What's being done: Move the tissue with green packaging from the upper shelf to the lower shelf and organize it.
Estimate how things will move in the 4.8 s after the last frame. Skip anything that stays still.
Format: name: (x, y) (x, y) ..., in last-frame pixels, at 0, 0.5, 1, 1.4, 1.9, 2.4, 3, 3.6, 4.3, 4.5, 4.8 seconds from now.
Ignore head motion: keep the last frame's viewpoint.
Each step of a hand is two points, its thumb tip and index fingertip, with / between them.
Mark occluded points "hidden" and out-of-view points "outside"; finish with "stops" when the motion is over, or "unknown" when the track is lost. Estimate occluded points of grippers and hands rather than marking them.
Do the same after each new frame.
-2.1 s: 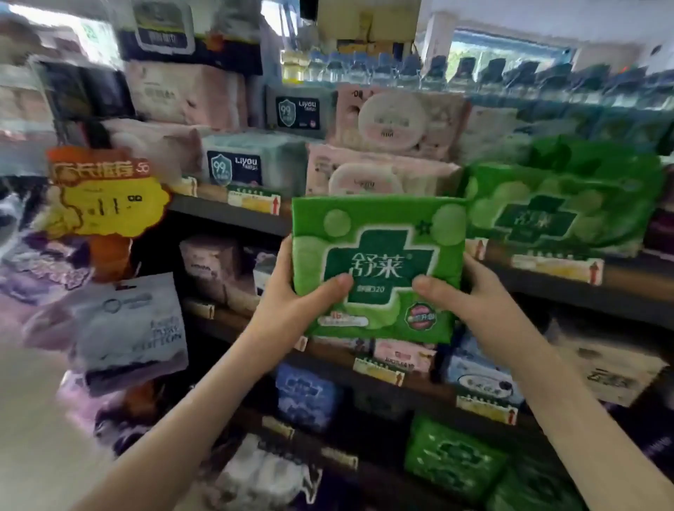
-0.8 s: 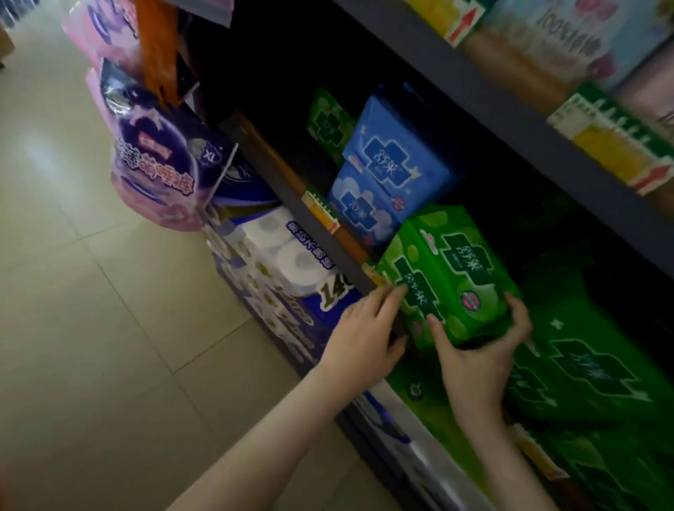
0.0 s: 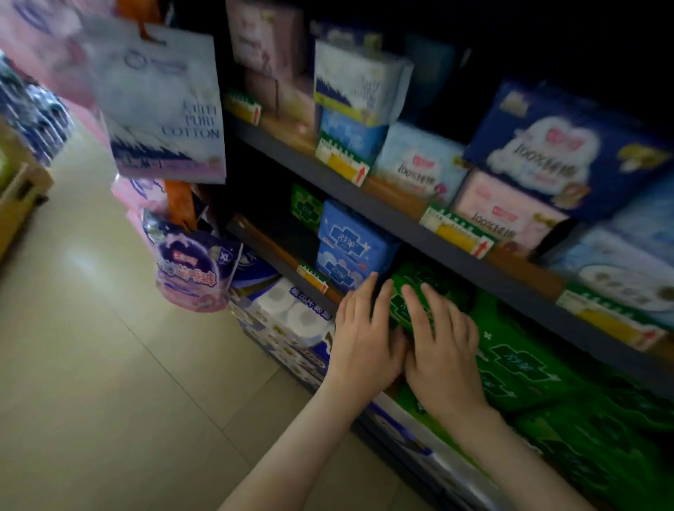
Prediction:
green oblong tissue pack: hidden hidden outside hidden hidden (417, 328) (388, 364) (326, 321) (280, 209) (278, 212) (276, 206)
left hand: (399, 327)/(387, 281) outside outside unknown

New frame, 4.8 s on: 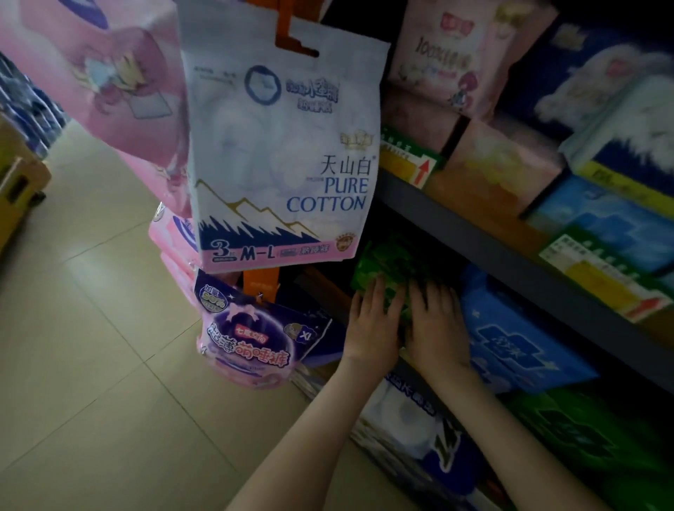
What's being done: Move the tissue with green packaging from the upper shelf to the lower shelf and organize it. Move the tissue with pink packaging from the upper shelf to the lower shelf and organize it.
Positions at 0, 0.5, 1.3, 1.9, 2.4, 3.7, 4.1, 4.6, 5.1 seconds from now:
green oblong tissue pack: (392, 272) (653, 347) hidden hidden hidden hidden hidden hidden hidden
left hand: (395, 349)/(397, 293) outside unknown
right hand: (412, 337)/(417, 291) outside unknown

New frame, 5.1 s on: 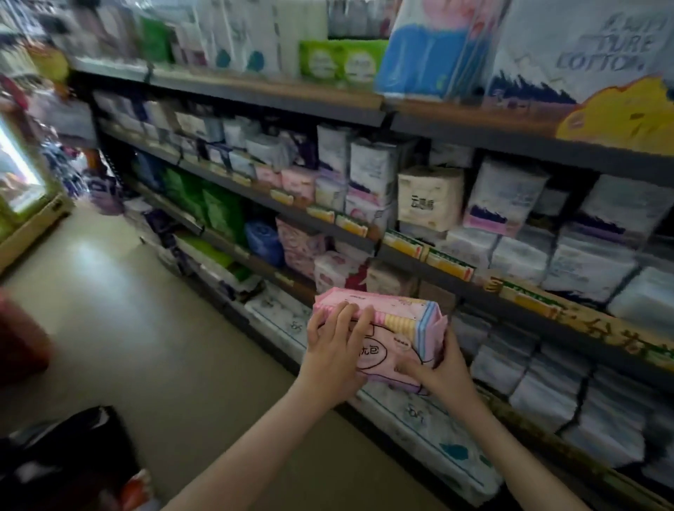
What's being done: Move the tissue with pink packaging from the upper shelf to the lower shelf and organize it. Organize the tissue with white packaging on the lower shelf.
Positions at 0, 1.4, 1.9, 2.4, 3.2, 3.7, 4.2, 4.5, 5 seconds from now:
pink tissue pack: (381, 337) (271, 227) (291, 227) (297, 233) (301, 239) stops
left hand: (370, 388)/(364, 313) (256, 232)/(255, 220) (274, 224)/(269, 211) (289, 250)/(294, 225) (308, 188)/(319, 169) (473, 291)/(498, 257) (592, 305)/(630, 265) (512, 270)/(526, 234) (419, 230)/(424, 181)
right hand: (393, 362)/(420, 316) (270, 234)/(291, 228) (287, 235)/(319, 230) (307, 264)/(308, 235) (314, 185)/(325, 168) (516, 309)/(551, 281) (626, 327)/(666, 284) (557, 285)/(578, 248) (440, 227)/(477, 193)

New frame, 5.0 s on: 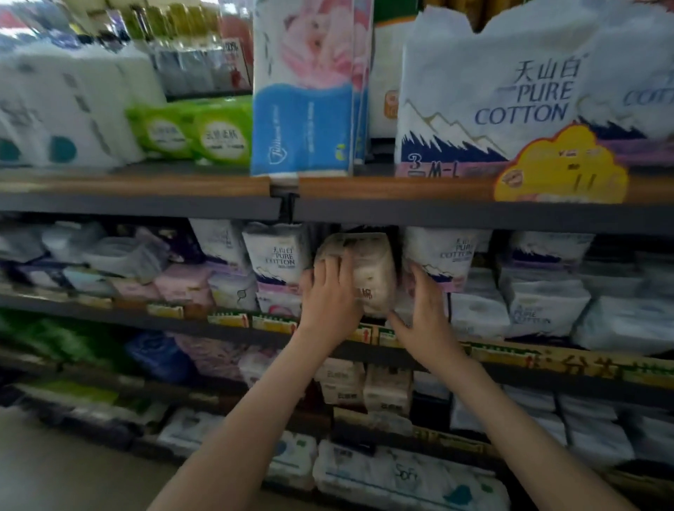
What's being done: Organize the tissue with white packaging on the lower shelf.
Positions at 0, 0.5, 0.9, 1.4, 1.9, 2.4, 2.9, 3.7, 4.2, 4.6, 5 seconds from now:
beige tissue pack: (360, 272) (344, 305) (359, 409) (389, 377) (388, 379) (404, 389) (404, 389) hidden hidden hidden hidden
left hand: (354, 312)/(341, 256) (333, 329)/(338, 302) (351, 427)/(321, 382) (370, 407)/(375, 369) (378, 411)/(382, 366) (391, 366)/(392, 327) (644, 396)/(663, 361) outside outside outside (637, 489)/(640, 449)
right hand: (380, 309)/(407, 258) (347, 337)/(371, 278) (366, 448)/(383, 385) (389, 390)/(409, 366) (411, 405)/(406, 363) (412, 374)/(420, 337) outside outside outside unknown

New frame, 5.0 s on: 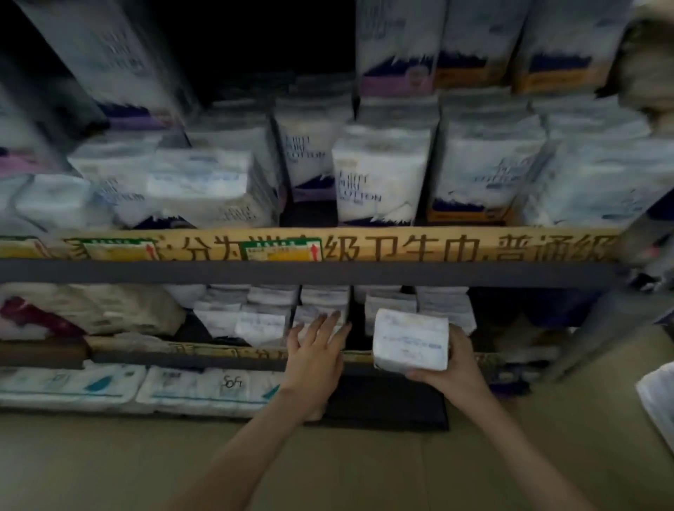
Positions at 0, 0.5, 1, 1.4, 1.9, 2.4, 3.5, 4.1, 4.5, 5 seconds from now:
white tissue pack with blue print: (411, 341) (381, 313) (394, 331) (351, 341) (270, 339) (376, 353) (385, 315) (378, 329) (377, 328) (372, 330)
left hand: (337, 367)/(344, 330) (376, 333)/(347, 298) (385, 354)/(377, 314) (340, 367)/(322, 317) (275, 365)/(245, 322) (365, 369)/(357, 318) (363, 337)/(358, 294) (357, 345)/(359, 295) (367, 339)/(371, 301) (406, 365)/(401, 316)
right hand: (401, 374)/(426, 324) (378, 341)/(399, 305) (405, 355)/(426, 311) (407, 325)/(421, 286) (382, 309)/(390, 280) (394, 386)/(407, 319) (388, 341)/(400, 298) (382, 350)/(389, 312) (402, 358)/(385, 322) (458, 352)/(453, 302)

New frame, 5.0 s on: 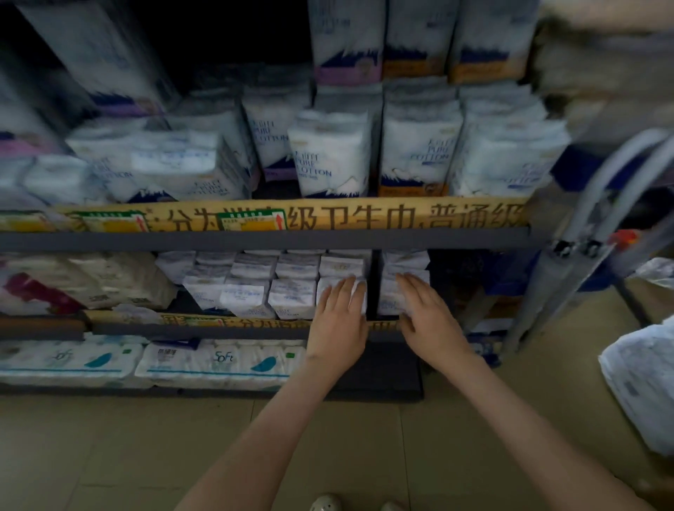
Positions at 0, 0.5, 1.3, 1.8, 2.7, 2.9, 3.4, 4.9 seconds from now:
white tissue pack with purple band: (187, 166) (187, 166) (187, 166) (172, 145) (200, 140) (186, 160) (117, 142) (117, 142)
white tissue pack with pink band: (16, 116) (16, 116) (16, 116) (16, 116) (16, 116) (16, 116) (9, 121) (219, 193)
left hand: (360, 323)/(357, 284) (282, 270)/(272, 228) (94, 230)/(90, 173) (136, 181)/(130, 119) (114, 170)/(117, 143) (104, 174)/(110, 144) outside (110, 163)/(114, 136)
right hand: (401, 311)/(397, 270) (420, 228)/(422, 187) (191, 197)/(196, 124) (163, 144)/(195, 93) (200, 150)/(237, 99) (201, 177)/(223, 129) (42, 156)/(62, 90) (148, 207)/(195, 177)

